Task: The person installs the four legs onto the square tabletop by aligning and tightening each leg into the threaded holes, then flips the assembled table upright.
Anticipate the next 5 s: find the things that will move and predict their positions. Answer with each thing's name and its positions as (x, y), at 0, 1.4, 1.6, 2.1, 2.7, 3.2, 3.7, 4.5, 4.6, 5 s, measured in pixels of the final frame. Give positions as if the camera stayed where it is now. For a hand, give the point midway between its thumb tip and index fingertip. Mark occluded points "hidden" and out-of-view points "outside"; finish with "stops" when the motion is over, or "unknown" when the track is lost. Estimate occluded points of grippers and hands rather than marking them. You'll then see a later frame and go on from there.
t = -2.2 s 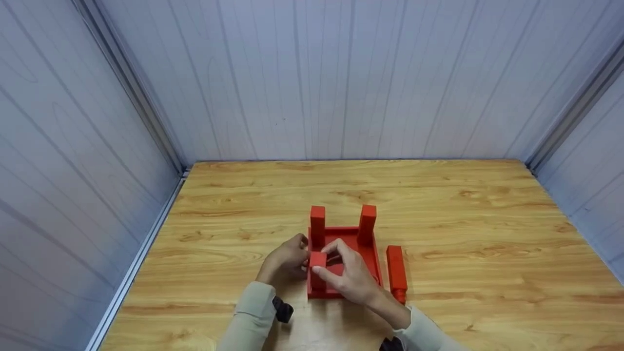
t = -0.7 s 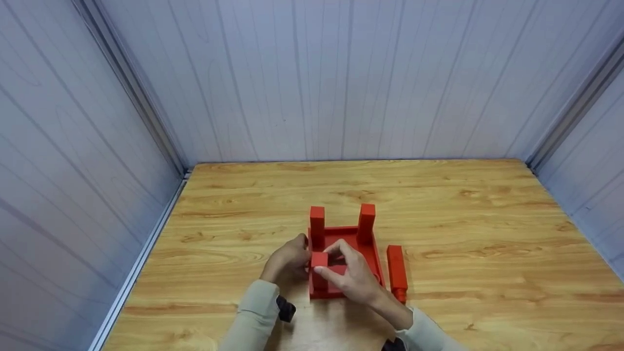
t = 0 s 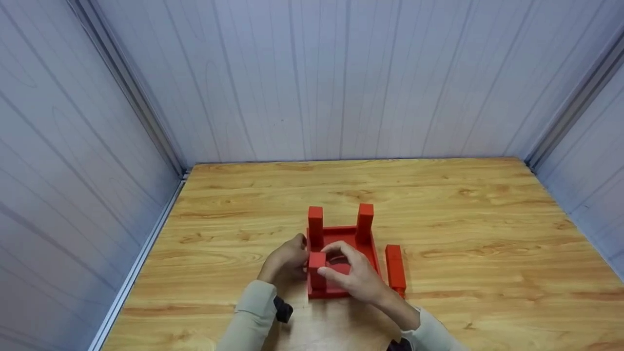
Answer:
red square table leg: (396, 269) (396, 269) (396, 269) (396, 269) (395, 271) (396, 270) (393, 261) (391, 247) (389, 247) (382, 252)
right hand: (318, 258) (376, 242) (381, 244) (391, 248) (389, 255) (388, 256) (392, 245) (392, 233) (390, 234) (383, 242)

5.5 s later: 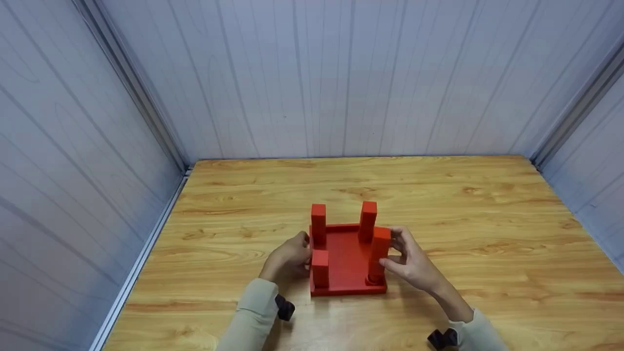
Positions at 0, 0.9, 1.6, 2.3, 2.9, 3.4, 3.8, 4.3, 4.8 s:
right hand: (377, 245) (375, 251) (372, 260) (371, 258) (372, 261) (369, 261) (374, 253) stops

